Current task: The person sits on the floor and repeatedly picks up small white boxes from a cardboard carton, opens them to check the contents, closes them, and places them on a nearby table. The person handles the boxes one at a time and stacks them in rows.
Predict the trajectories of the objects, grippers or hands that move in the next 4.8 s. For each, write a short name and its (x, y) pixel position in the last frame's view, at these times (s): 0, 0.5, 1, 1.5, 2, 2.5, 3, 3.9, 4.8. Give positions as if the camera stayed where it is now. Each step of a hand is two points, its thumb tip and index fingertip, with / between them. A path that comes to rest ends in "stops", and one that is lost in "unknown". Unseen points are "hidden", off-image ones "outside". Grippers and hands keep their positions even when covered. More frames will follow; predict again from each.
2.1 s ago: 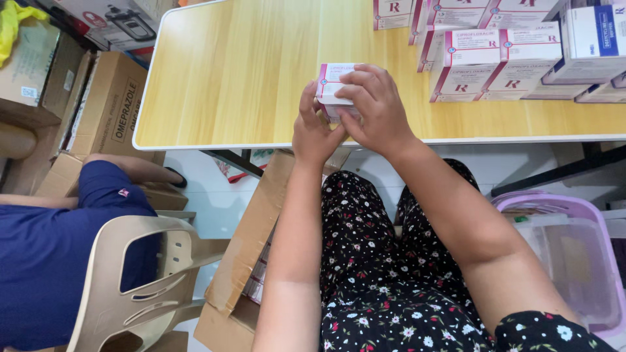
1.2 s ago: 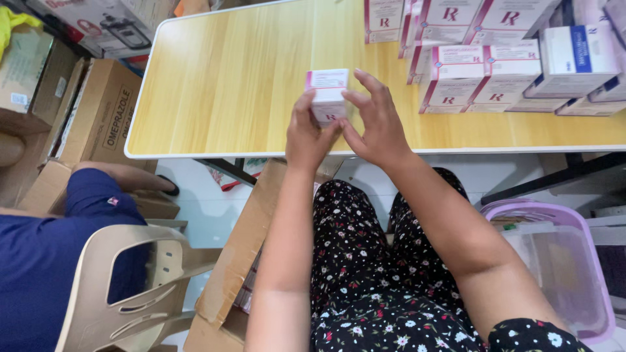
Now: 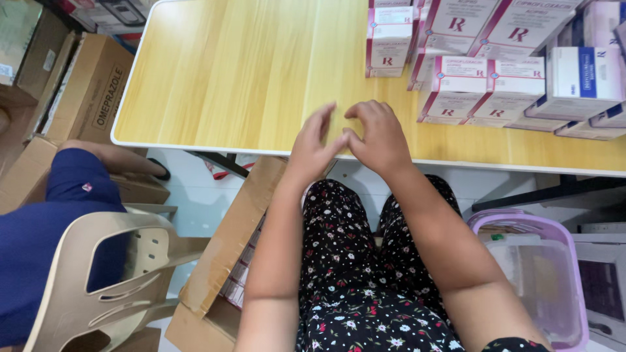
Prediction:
left hand: (349, 135)/(333, 99) (275, 230)/(267, 217) (262, 281)/(250, 290) (265, 282)/(255, 293) (264, 278)/(253, 300) (258, 276)/(243, 296) (283, 263)/(265, 274) (227, 216)/(216, 206) (299, 210)/(295, 199)
right hand: (347, 130)/(350, 120) (291, 159)/(287, 136) (292, 136)/(289, 120) (285, 138)/(284, 127) (284, 138)/(284, 127) (286, 135)/(285, 123) (290, 127)/(290, 119) (292, 142)/(286, 132) (298, 138)/(289, 127)

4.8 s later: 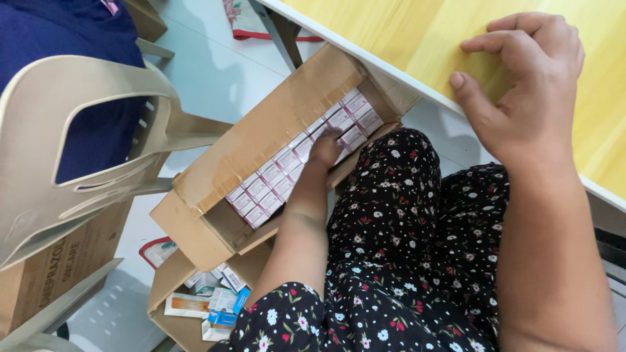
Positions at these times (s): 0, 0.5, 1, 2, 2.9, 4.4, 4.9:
small white and pink medicine box: hidden hidden hidden (342, 148) (558, 106) (603, 73) (616, 67)
left hand: (341, 144)/(342, 129) (346, 144)/(353, 130) (356, 148)/(356, 139) (335, 163)/(351, 142) (476, 111)/(563, 84) (580, 86)/(618, 15) (562, 100)/(587, 7)
right hand: (475, 96)/(480, 72) (451, 87)/(462, 65) (451, 83)/(466, 60) (431, 80)/(443, 56) (610, 115)/outside outside outside

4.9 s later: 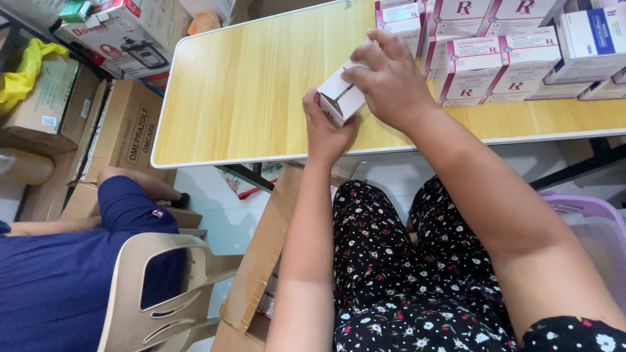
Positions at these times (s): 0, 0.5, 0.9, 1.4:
left hand: (357, 116)/(319, 88) (351, 113)/(313, 97) (355, 114)/(301, 87) (365, 115)/(319, 78)
right hand: (362, 79)/(351, 76) (370, 109)/(365, 111) (368, 110)/(380, 85) (341, 112)/(343, 80)

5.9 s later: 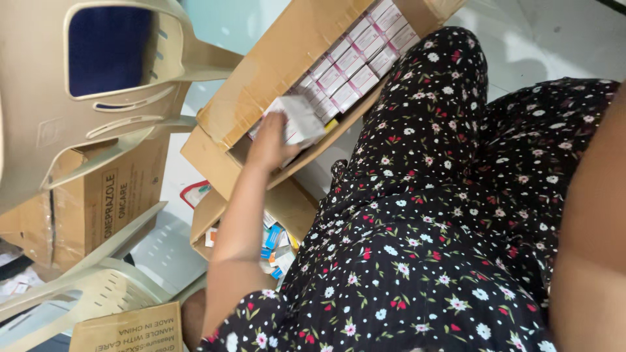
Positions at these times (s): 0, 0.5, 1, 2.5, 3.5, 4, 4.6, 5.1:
small white and pink medicine box: (294, 121) (317, 119) outside outside outside outside outside outside
left hand: (296, 148)/(286, 122) (319, 135)/(302, 108) outside outside outside outside outside outside

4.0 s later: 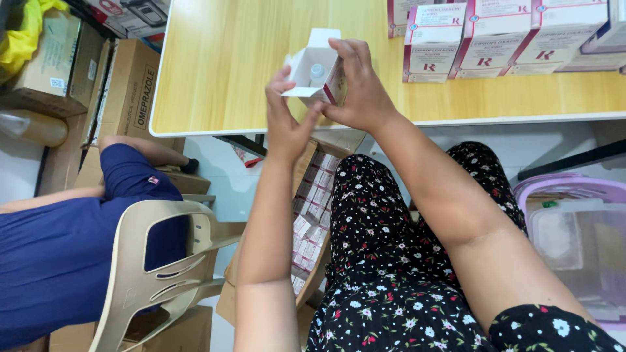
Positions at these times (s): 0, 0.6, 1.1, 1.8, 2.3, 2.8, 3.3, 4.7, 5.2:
small white and pink medicine box: (315, 76) (310, 94) (312, 81) (315, 96) (320, 74) (322, 82) (327, 81) (344, 52) (377, 35)
left hand: (319, 102)/(292, 83) (331, 112)/(286, 106) (330, 99)/(285, 84) (334, 115)/(285, 112) (328, 99)/(300, 78) (306, 83)/(280, 65) (316, 81)/(312, 73) (342, 80)/(339, 50) (345, 99)/(301, 60)
right hand: (319, 104)/(334, 40) (320, 111)/(329, 67) (315, 106)/(331, 56) (306, 117)/(335, 82) (307, 111)/(328, 67) (309, 106)/(322, 79) (313, 99)/(337, 63) (328, 106)/(337, 97) (318, 107)/(321, 95)

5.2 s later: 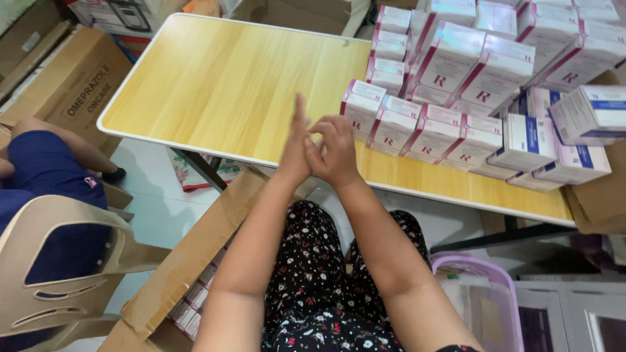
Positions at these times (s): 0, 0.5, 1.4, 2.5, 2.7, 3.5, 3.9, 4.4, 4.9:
small white and pink medicine box: hidden hidden (243, 239) (316, 124) (316, 123) (315, 125) (311, 124) (312, 123) (318, 111)
left hand: (327, 142)/(301, 98) (233, 262)/(231, 254) (250, 245)/(229, 230) (334, 148)/(298, 107) (324, 140)/(302, 107) (321, 146)/(295, 113) (326, 146)/(295, 108) (332, 144)/(298, 104) (322, 130)/(299, 102)
right hand: (308, 140)/(314, 130) (301, 141)/(302, 133) (296, 132)/(303, 126) (324, 129)/(326, 108) (321, 135)/(322, 114) (334, 110)/(332, 82) (309, 131)/(311, 111) (319, 123)/(318, 104) (312, 129)/(317, 118)

